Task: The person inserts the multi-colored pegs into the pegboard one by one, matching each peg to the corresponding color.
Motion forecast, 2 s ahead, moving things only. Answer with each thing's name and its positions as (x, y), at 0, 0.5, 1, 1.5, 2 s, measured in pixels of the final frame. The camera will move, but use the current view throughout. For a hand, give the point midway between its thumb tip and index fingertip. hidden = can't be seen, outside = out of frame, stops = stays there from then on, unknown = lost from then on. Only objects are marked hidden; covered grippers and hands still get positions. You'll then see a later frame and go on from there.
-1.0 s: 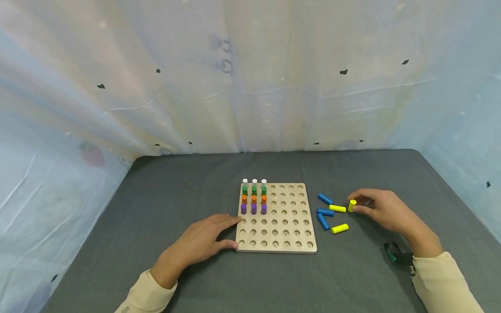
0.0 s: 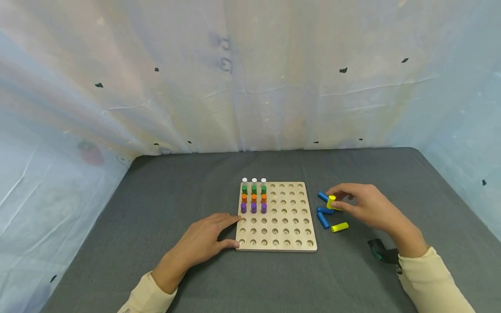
yellow peg: (331, 202) (288, 205) (262, 209) (244, 214) (242, 216)
right hand: (327, 202) (285, 206) (257, 210) (240, 214) (238, 217)

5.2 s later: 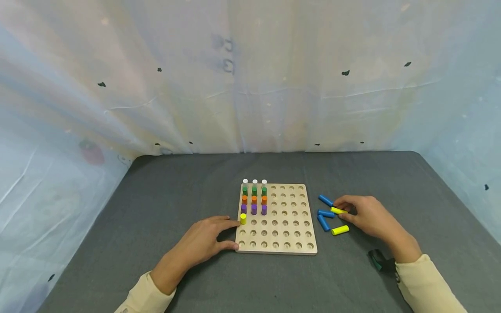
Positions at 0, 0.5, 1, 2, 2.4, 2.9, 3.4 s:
yellow peg: (338, 211) (339, 212) (340, 206) (286, 211) (265, 213) (254, 218) (254, 219)
right hand: (334, 213) (333, 212) (336, 207) (283, 211) (261, 213) (250, 218) (250, 220)

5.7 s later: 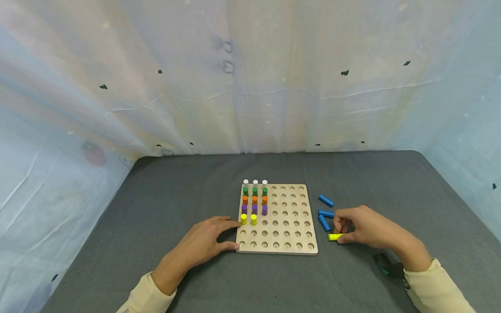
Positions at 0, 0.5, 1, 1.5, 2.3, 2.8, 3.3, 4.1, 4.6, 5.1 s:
yellow peg: (336, 237) (335, 231) (337, 224) (339, 223) (338, 216) (323, 210) (298, 210) (271, 217) (267, 218) (264, 220)
right hand: (335, 240) (332, 234) (335, 227) (333, 225) (334, 216) (320, 211) (295, 212) (268, 217) (263, 218) (260, 221)

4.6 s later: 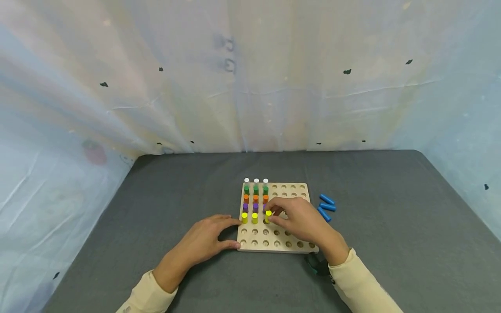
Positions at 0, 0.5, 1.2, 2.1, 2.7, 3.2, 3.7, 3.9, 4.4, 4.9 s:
blue peg: (327, 199) (327, 199) hidden (327, 199) (327, 198) (328, 196) (328, 190) (329, 189) (328, 189) (309, 199)
right hand: (264, 217) (261, 220) (304, 202) (323, 192) (323, 197) (324, 196) (324, 191) (325, 191) (324, 189) (306, 197)

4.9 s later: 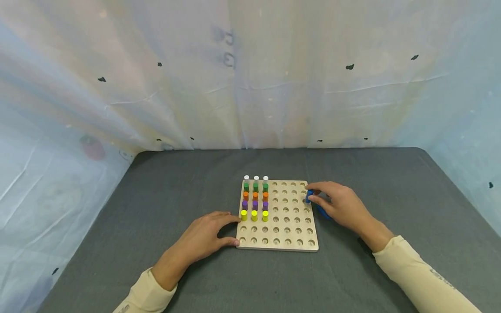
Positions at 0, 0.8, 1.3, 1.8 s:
blue peg: (309, 197) (287, 207) (260, 220) (244, 223)
right hand: (306, 195) (283, 209) (255, 220) (239, 224)

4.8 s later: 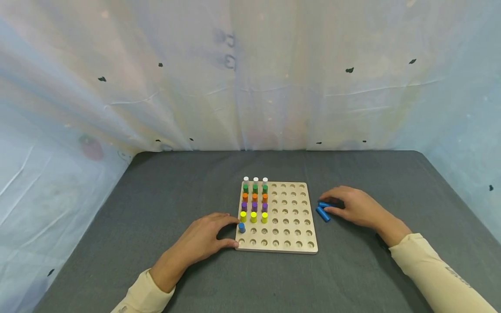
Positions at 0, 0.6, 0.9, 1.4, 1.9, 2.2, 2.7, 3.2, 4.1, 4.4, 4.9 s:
blue peg: (326, 205) (327, 198) (330, 194) (330, 193) (317, 195) (303, 200) (283, 210) (269, 219) (253, 227) stops
right hand: (321, 205) (323, 199) (327, 195) (327, 193) (314, 195) (301, 200) (281, 210) (265, 221) (248, 228) (254, 226) (294, 213)

